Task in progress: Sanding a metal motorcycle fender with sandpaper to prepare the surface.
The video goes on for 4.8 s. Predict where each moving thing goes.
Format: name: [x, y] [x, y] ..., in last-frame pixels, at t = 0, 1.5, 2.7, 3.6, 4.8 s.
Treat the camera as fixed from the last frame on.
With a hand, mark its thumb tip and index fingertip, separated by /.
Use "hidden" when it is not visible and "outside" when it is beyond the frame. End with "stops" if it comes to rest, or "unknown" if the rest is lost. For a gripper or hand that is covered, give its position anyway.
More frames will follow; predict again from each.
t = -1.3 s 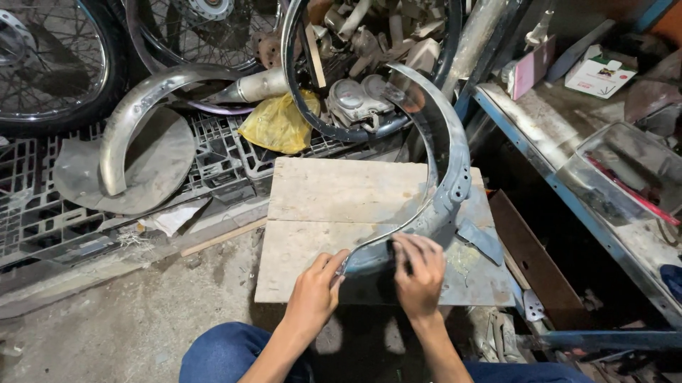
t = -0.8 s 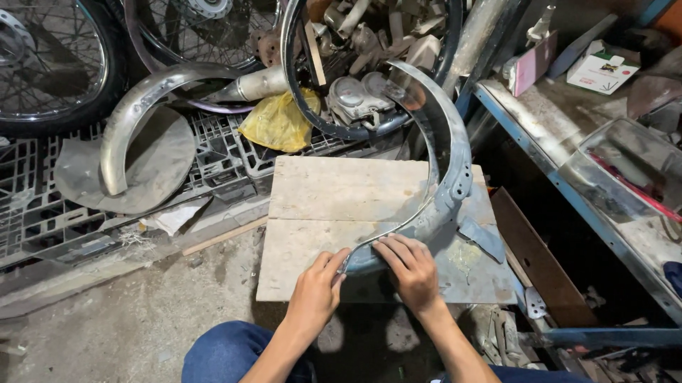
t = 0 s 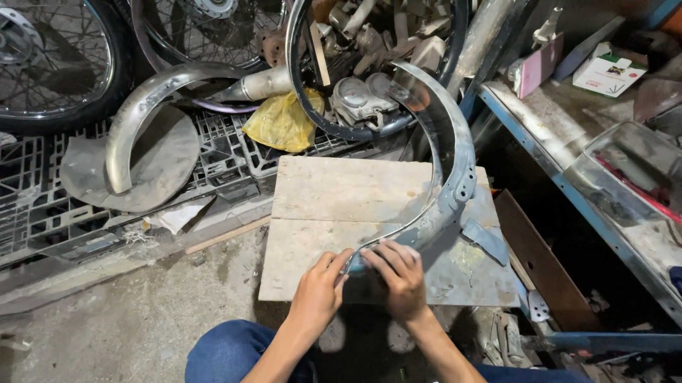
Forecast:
right hand: [362, 265]/[363, 251] [360, 261]/[361, 249] [375, 253]/[378, 244] [364, 262]/[365, 251] [383, 250]/[383, 239]

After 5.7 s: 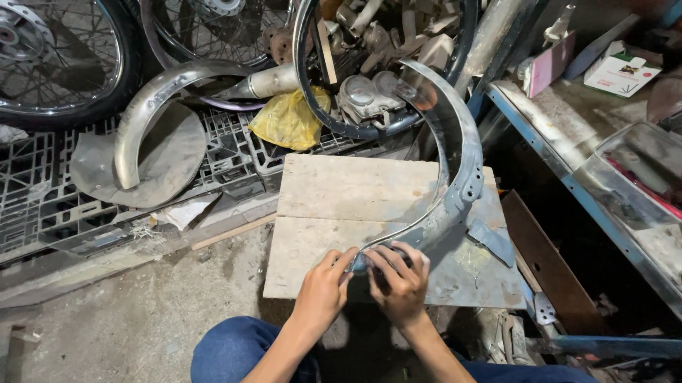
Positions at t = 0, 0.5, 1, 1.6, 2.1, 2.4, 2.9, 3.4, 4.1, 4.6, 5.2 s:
dark folded sandpaper piece: [395, 257] [394, 257] [394, 261] [396, 258] [398, 260] [391, 267] [391, 269] [403, 264] [385, 274] [380, 275] [378, 272]
right hand: [367, 264]/[367, 250] [366, 269]/[364, 251] [360, 274]/[361, 255] [368, 271]/[368, 253] [370, 267]/[368, 254] [361, 278]/[360, 261] [364, 280]/[358, 264] [407, 262]/[409, 253] [372, 268]/[380, 265] [369, 262]/[375, 271] [368, 257]/[373, 272]

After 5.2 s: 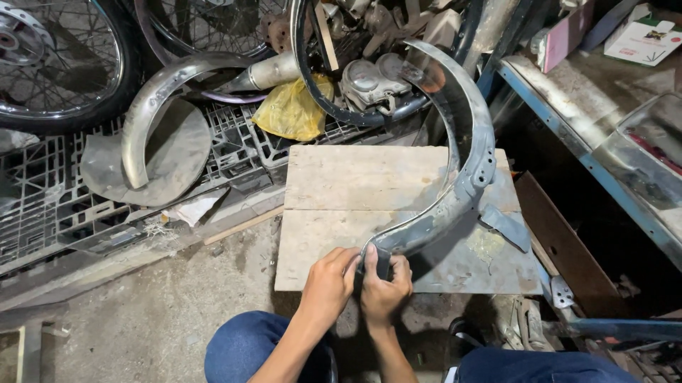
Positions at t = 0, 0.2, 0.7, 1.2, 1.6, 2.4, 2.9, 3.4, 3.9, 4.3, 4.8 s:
dark folded sandpaper piece: [382, 264] [376, 274] [375, 276] [375, 275] [376, 273] [382, 267] [381, 269] [384, 266] [378, 274] stops
right hand: [370, 249]/[376, 264] [363, 261]/[368, 274] [364, 263]/[367, 277] [363, 260]/[365, 275] [365, 259]/[367, 273] [370, 250]/[376, 266] [371, 252]/[375, 267] [371, 252]/[380, 264] [364, 261]/[373, 260] stops

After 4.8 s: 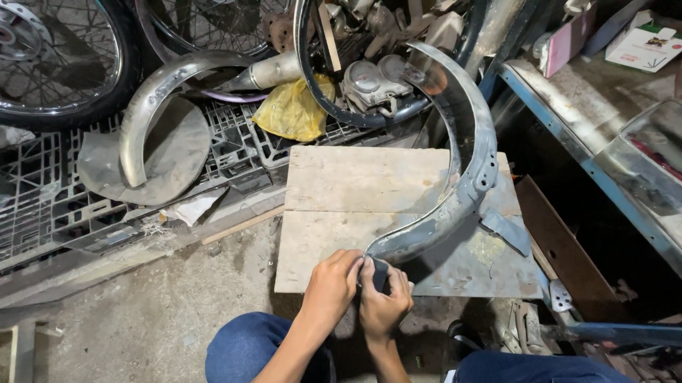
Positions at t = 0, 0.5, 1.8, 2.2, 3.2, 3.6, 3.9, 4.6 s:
dark folded sandpaper piece: [379, 274] [380, 273] [384, 269] [389, 265] [390, 267] [391, 263] [380, 273] [386, 268]
right hand: [365, 263]/[372, 262] [367, 262]/[374, 263] [371, 257]/[380, 260] [377, 251]/[385, 257] [377, 253]/[385, 260] [379, 249]/[389, 256] [368, 263]/[375, 269] [373, 255]/[379, 260]

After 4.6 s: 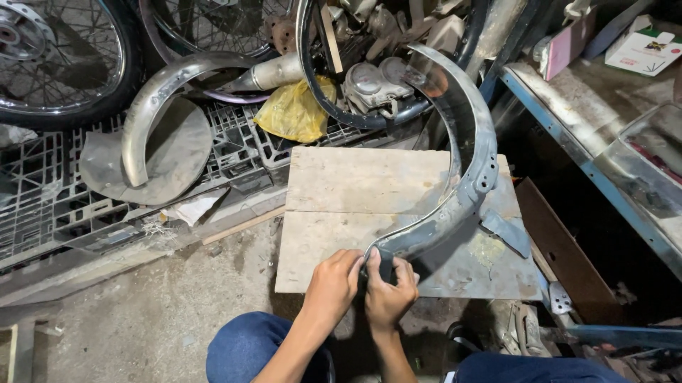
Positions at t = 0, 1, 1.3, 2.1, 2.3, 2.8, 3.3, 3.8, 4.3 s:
right hand: [372, 254]/[378, 259] [373, 257]/[381, 262] [381, 247]/[390, 254] [376, 255]/[383, 260] [384, 249]/[393, 255] [385, 248]/[392, 256] [380, 252]/[390, 260] [372, 259]/[379, 264] [372, 261]/[379, 266]

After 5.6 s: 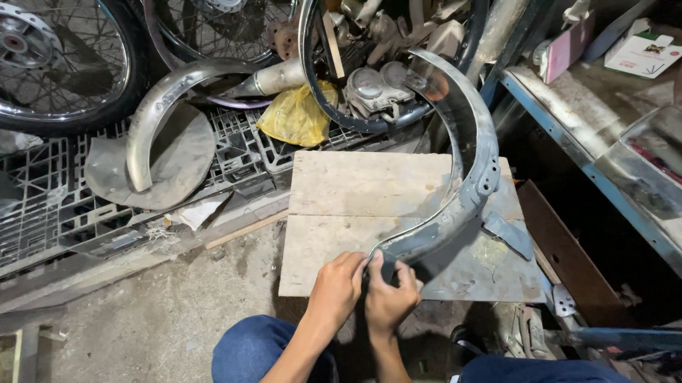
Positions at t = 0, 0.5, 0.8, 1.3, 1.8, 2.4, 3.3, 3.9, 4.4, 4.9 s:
right hand: [376, 255]/[385, 261] [375, 257]/[383, 263] [386, 246]/[396, 254] [386, 247]/[396, 254] [388, 249]/[403, 256] [373, 261]/[381, 266] [369, 267]/[374, 269] [369, 264]/[376, 265] [372, 256]/[378, 262] [375, 251]/[382, 256]

